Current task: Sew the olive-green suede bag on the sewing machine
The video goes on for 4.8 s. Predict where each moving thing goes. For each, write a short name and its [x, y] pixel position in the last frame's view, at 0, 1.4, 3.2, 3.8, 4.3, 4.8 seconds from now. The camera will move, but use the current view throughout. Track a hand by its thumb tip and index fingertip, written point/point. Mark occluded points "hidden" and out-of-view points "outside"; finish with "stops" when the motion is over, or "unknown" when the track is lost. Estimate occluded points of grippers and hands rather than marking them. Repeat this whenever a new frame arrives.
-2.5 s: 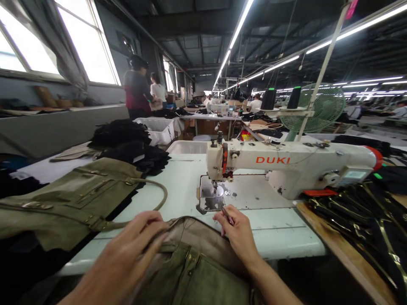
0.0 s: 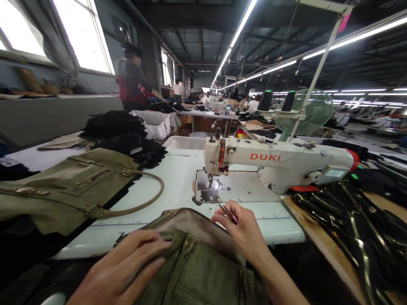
olive-green suede bag with beige lining: [191, 267] [204, 259] [207, 263] [204, 240] [203, 232] [202, 233]
small metal thread snips: [229, 213] [230, 242] [262, 255] [271, 221] [265, 215] [255, 227]
left hand: [169, 256]/[177, 239] [218, 209]/[213, 218] unknown
right hand: [215, 216]/[217, 222] [235, 242]/[236, 245] [254, 252]/[259, 251] [258, 220]/[265, 235] [263, 217]/[258, 213] [255, 231]/[259, 228]

